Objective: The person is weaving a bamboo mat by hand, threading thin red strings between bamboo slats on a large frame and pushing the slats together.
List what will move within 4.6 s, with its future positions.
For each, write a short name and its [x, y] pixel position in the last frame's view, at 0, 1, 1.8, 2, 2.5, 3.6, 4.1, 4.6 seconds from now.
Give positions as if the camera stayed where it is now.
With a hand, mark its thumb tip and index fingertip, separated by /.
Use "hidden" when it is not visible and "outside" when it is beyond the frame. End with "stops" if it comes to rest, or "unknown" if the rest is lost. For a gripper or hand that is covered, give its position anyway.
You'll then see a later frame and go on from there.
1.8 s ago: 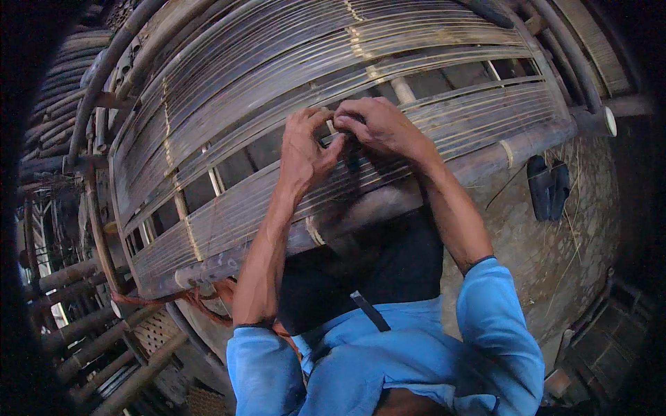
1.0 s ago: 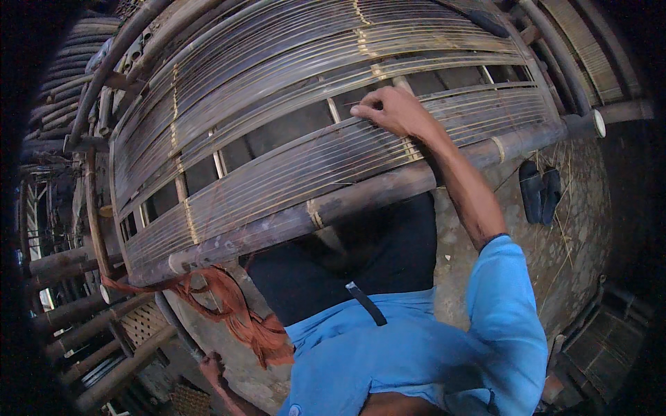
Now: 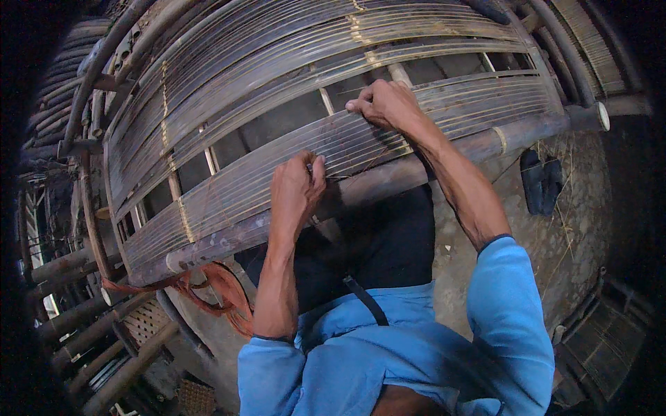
thin red string: [325, 146] [303, 199] [355, 171] [335, 174] hidden hidden hidden hidden
left hand: [321, 166]/[313, 174] [299, 217]/[310, 227] [337, 207]/[330, 216] [320, 209]/[313, 218] [273, 199]/[262, 196] [464, 108]/[457, 106] [467, 111]/[461, 103] [463, 96]/[457, 95]
right hand: [347, 104]/[365, 108] [314, 204]/[313, 184] outside unknown

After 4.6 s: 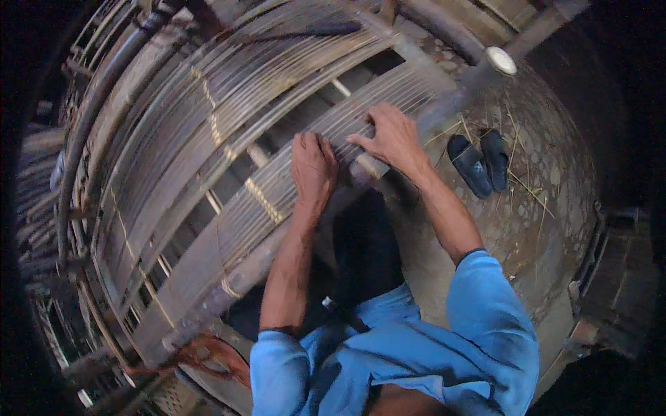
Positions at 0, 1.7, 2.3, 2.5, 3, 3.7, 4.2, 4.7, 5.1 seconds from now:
thin red string: [364, 123] hidden [315, 125] [309, 106] [354, 109] [372, 207] [369, 113] [369, 109] [369, 102]
left hand: [327, 140]/[320, 142] [201, 288]/[206, 283] [276, 152]/[287, 155] [223, 162]/[227, 167] [345, 99]/[338, 100] [276, 217]/[274, 202] [220, 240]/[211, 211] [315, 126]/[310, 135] [315, 127]/[311, 139]
right hand: [359, 128]/[371, 120] [305, 189]/[309, 182] [338, 111]/[337, 102] [376, 72]/[373, 64] [353, 95]/[357, 97] [442, 211]/[437, 211] [397, 134]/[408, 118] [379, 114]/[384, 123] [396, 58]/[403, 81]

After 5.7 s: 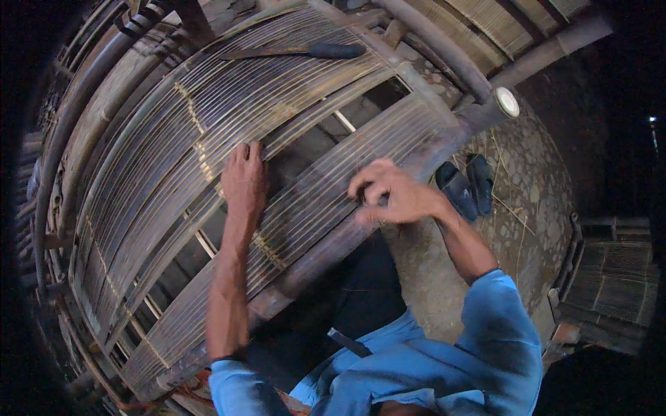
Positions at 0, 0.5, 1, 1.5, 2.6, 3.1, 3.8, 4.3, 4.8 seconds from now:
thin red string: [375, 152] [375, 152] [375, 152] [375, 152] [344, 140] [381, 165] [369, 152] [368, 143] [371, 142]
long thin bamboo slat: [195, 230] [209, 253] [211, 256] [213, 251] stops
left hand: [264, 165]/[260, 155] [283, 195]/[279, 186] [194, 273]/[189, 275] [238, 256]/[215, 239] [336, 129]/[328, 129] [377, 183]/[377, 160] [217, 299]/[207, 279] [313, 154]/[302, 164] [319, 154]/[306, 169]
right hand: [360, 220]/[379, 206] [363, 116]/[370, 106] [365, 174]/[382, 153] [349, 202]/[353, 199] [350, 124]/[357, 126] [398, 166]/[396, 166] [392, 177]/[401, 163] [386, 155]/[390, 165] [397, 110]/[403, 138]

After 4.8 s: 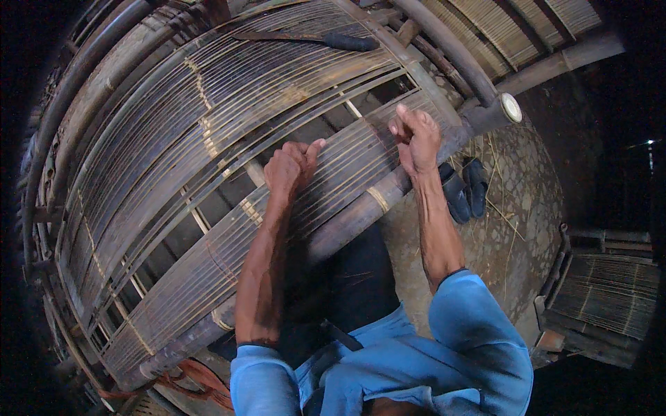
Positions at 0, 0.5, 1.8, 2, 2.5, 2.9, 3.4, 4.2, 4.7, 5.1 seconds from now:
thin red string: hidden hidden [225, 216] [222, 215] [207, 223] [208, 304] [207, 269] [196, 328] [225, 326] [211, 300]
thin red string: [379, 132] [365, 150] [365, 150] [365, 150] [365, 150] [365, 150] [365, 150] hidden hidden hidden
left hand: [324, 141]/[308, 156] [306, 156]/[293, 156] [184, 236]/[178, 241] [212, 209]/[209, 216] [210, 233]/[204, 227] [192, 391]/[196, 392] [200, 333]/[191, 339] [204, 365]/[221, 359] [227, 354]/[235, 355] [161, 340]/[154, 342]
right hand: [407, 104]/[411, 131] [353, 257]/[376, 240] [220, 203]/[227, 196] [219, 208]/[225, 204] [205, 222]/[213, 221] [211, 208]/[223, 205] [223, 210]/[244, 199] [216, 227]/[225, 216] [231, 315]/[242, 295] [264, 382]/[253, 362]

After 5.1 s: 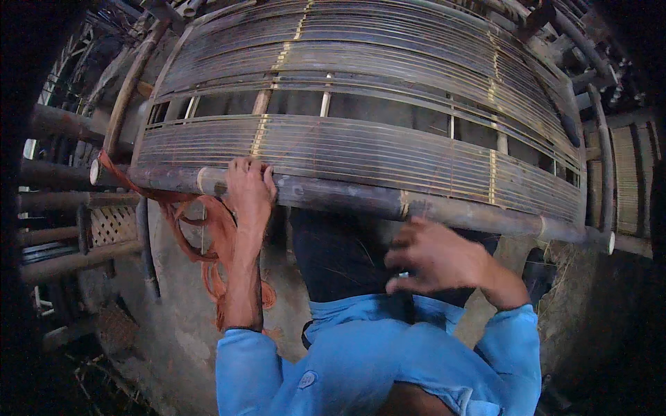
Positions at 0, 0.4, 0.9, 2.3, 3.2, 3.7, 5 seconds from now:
thin red string: hidden [290, 158] [321, 125] [302, 157] [285, 163] [248, 181] hidden
long thin bamboo slat: [452, 140] [452, 140] [452, 140] [461, 144] [455, 141] [456, 142] [412, 130]
left hand: [270, 168]/[259, 162] [190, 189]/[195, 196] [273, 105]/[278, 98] [221, 242]/[209, 236] [205, 207]/[217, 228] [183, 250]/[177, 259] [175, 121]/[170, 124]
right hand: [394, 289]/[399, 263] [366, 140]/[370, 135] [330, 115]/[332, 113] [356, 121]/[370, 132] [345, 120]/[355, 125] [341, 119]/[349, 126] [392, 113]/[409, 118]

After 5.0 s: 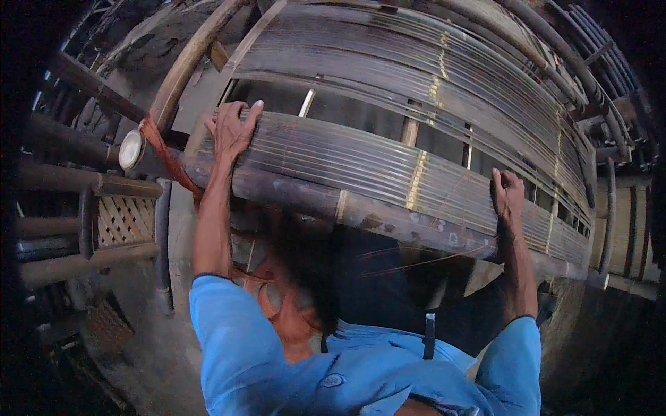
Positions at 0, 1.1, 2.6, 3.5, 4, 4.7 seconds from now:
thin red string: [286, 140] [303, 120] [248, 179] [250, 139] [204, 157] [300, 118]
long thin bamboo slat: [531, 203] [535, 204] [538, 198] [539, 192] [511, 162] [511, 162]
long thin bamboo slat: hidden hidden [537, 183] [537, 183] [506, 169] [531, 186]
left hand: [264, 110]/[245, 111] [260, 97]/[266, 92] [169, 292]/[156, 293] [198, 142]/[202, 169] [126, 191]/[141, 188] [278, 97]/[279, 92]
right hand: [494, 172]/[499, 177] [334, 113]/[339, 105] [329, 127]/[346, 142] [334, 124]/[349, 138] [378, 124]/[374, 108] [317, 105]/[319, 107]

